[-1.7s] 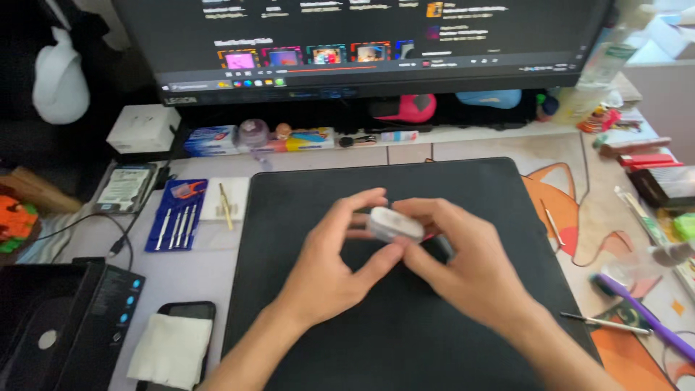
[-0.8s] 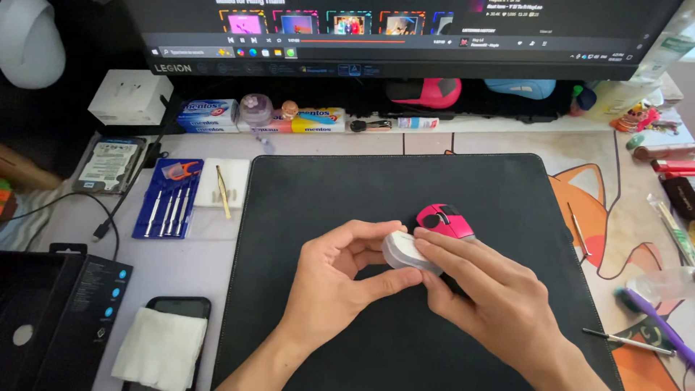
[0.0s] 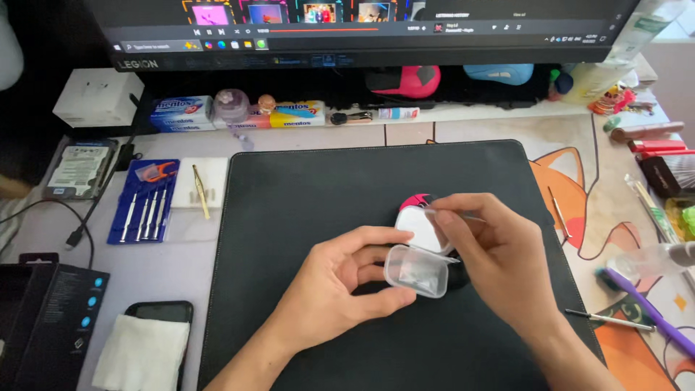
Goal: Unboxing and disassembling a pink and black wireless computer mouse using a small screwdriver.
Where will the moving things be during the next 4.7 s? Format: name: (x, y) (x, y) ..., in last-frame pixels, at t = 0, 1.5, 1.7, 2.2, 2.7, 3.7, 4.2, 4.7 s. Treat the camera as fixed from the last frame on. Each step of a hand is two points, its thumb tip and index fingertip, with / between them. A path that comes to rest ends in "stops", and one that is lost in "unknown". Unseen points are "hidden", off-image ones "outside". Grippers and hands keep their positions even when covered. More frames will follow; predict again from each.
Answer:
small clear plastic hinged case: (419, 256) (418, 256) (416, 255) (351, 203) (347, 203) (336, 182) stops
pink and black wireless mouse: (426, 209) (426, 209) (426, 209) (426, 209) (437, 223) (382, 254) (359, 243) (412, 232)
small silver screwdriver with black tip: (610, 319) (610, 319) (610, 319) (610, 319) (610, 319) (610, 319) (590, 315) (376, 279)
round black mouse cover: hidden hidden hidden hidden hidden (392, 292) (364, 280) (406, 271)
left hand: (410, 297)/(410, 233) (408, 305)/(395, 208) (404, 305)/(394, 209) (345, 246)/(316, 178) (335, 240)/(316, 181) (382, 252)/(385, 221) (357, 222)/(373, 210) (373, 208)/(402, 199)
right hand: (446, 215)/(434, 211) (425, 237)/(434, 200) (432, 233)/(435, 198) (421, 243)/(431, 192) (427, 246)/(439, 191) (477, 224)/(446, 202) (616, 316)/(605, 312) (304, 217)/(297, 129)

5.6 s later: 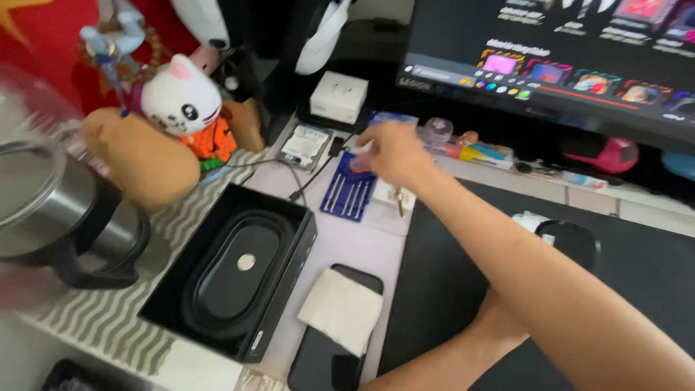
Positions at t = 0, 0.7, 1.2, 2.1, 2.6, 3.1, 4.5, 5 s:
pink and black wireless mouse: (569, 245) (607, 265) (577, 309) (515, 245) (530, 237) (539, 252) (560, 275) (572, 290)
small silver screwdriver with black tip: (400, 201) (397, 200) hidden hidden hidden (631, 308) (630, 338) (615, 337)
round black mouse cover: hidden hidden (574, 333) (529, 276) (537, 266) (551, 284) (575, 314) (589, 325)
left hand: (503, 222)/(523, 214) (684, 226)/outside (557, 270)/(564, 256) (495, 233)/(535, 224) (516, 214)/(554, 228) (523, 215)/(569, 242) (543, 247)/(587, 273) (570, 275)/(581, 271)
right hand: (359, 158)/(358, 145) (387, 150)/(383, 145) (522, 187)/(512, 187) outside outside (649, 308)/(628, 305) (662, 337)/(658, 328) (647, 337)/(646, 329)

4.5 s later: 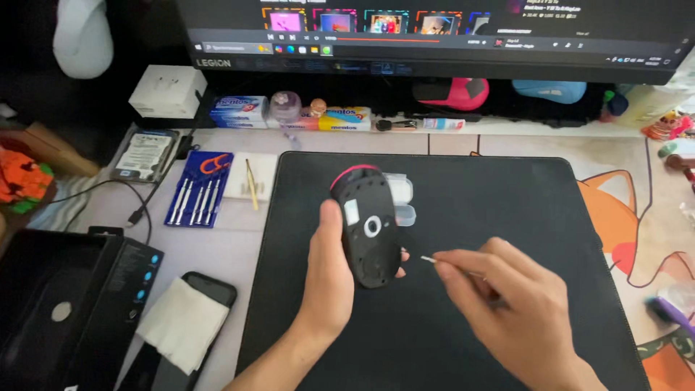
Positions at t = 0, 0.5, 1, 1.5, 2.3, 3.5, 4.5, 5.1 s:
pink and black wireless mouse: (367, 226) (377, 238) (386, 236) (402, 241) stops
small silver screwdriver with black tip: (451, 267) (444, 267) (454, 265) (465, 264) (456, 271) hidden (464, 264) (458, 262)
round black mouse cover: (375, 263) (383, 271) (394, 267) (411, 273) stops
left hand: (326, 204)/(394, 217) (348, 228)/(385, 216) (368, 244)/(383, 201) (397, 262)/(395, 201) (396, 258)/(394, 197) (389, 248)/(400, 205) (387, 242)/(407, 207) (386, 241)/(406, 209)
right hand: (445, 265)/(440, 258) (440, 267)/(436, 260) (441, 264)/(437, 255) (445, 261)/(449, 269) (442, 266)/(444, 274) (447, 261)/(467, 286) (444, 262)/(444, 258) (443, 263)/(441, 261)

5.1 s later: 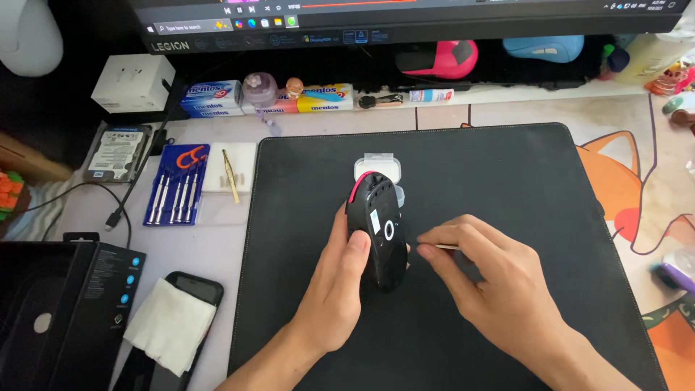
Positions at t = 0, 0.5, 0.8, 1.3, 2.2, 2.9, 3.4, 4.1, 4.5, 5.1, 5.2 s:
pink and black wireless mouse: (378, 229) (300, 206) (288, 205) (309, 208) (388, 262) (330, 213) (340, 220) (306, 202) (332, 199) (378, 207) (388, 207)
small silver screwdriver with black tip: (443, 247) (437, 227) (421, 209) (462, 238) (461, 210) (447, 246) (407, 261) hidden hidden (392, 266) (408, 261)
round black mouse cover: (390, 263) (313, 232) (298, 229) (314, 238) hidden (324, 249) (334, 259) (311, 232) (334, 231) (365, 251) (371, 254)
left hand: (360, 231)/(384, 193) (263, 200)/(317, 178) (247, 195)/(300, 179) (270, 196)/(329, 183) (402, 299)/(395, 224) (299, 196)/(351, 201) (306, 200)/(369, 213) (269, 189)/(318, 184) (344, 241)/(325, 162) (356, 248)/(359, 176) (365, 256)/(368, 178)
right hand: (427, 248)/(424, 247) (419, 229)/(415, 239) (399, 208)/(390, 219) (440, 236)/(428, 243) (459, 219)/(448, 209) (417, 255)/(410, 257) (368, 270)/(370, 258) (404, 192)/(401, 188) (406, 235)/(400, 217) (374, 269)/(366, 246) (383, 264)/(381, 254)

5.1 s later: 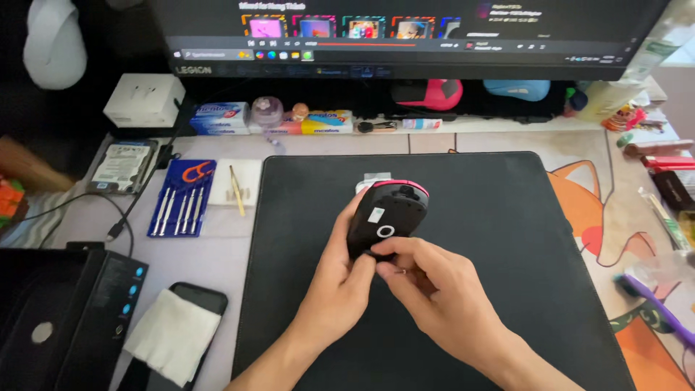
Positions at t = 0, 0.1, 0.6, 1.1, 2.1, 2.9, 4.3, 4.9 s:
pink and black wireless mouse: (387, 218) (394, 219) (379, 214) (364, 221) (373, 221) (379, 226) (373, 221) (369, 219)
small silver screwdriver with black tip: (400, 270) (414, 266) (433, 263) (454, 260) (424, 265) (403, 261) (414, 258) (430, 255)
round black mouse cover: (378, 255) (381, 259) (490, 184) stops
left hand: (367, 255)/(369, 191) (374, 262)/(376, 193) (348, 218)/(385, 210) (346, 232)/(365, 204) (365, 244)/(371, 197) (373, 245)/(374, 201) (368, 241)/(364, 196) (362, 238)/(361, 195)
right hand: (383, 273)/(376, 252) (391, 269)/(389, 260) (501, 195)/(500, 192) (428, 249)/(420, 247) (407, 269)/(411, 274) (421, 263)/(413, 270) (411, 259)/(415, 272) (417, 257)/(409, 255)

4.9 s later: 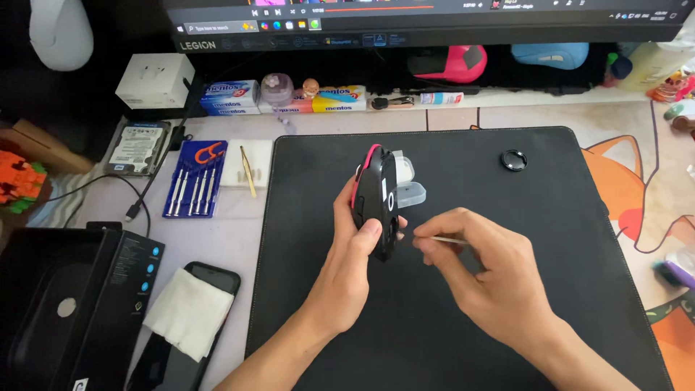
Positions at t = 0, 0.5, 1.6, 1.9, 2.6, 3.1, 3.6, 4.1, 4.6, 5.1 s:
pink and black wireless mouse: (377, 201) (374, 202) (329, 189) (325, 189) (346, 194) (359, 196) (363, 197) stops
small silver screwdriver with black tip: (443, 239) (438, 229) hidden hidden (413, 255) (423, 252) (434, 254) (423, 253) (428, 252) (432, 253)
left hand: (369, 221)/(370, 175) (358, 216)/(385, 194) (316, 202)/(333, 177) (309, 203)/(334, 175) (331, 207)/(357, 182) (349, 215)/(359, 180) (356, 221)/(367, 186) (357, 215)/(364, 179) (356, 214)/(364, 177) (360, 223)/(359, 176)
right hand: (428, 241)/(420, 239) (439, 233)/(427, 230) (427, 187)/(425, 182) (440, 236)/(445, 230) (401, 260)/(394, 254) (408, 257)/(417, 262) (412, 253)/(432, 271) (410, 258)/(422, 263) (409, 252)/(428, 267) (411, 248)/(428, 272)

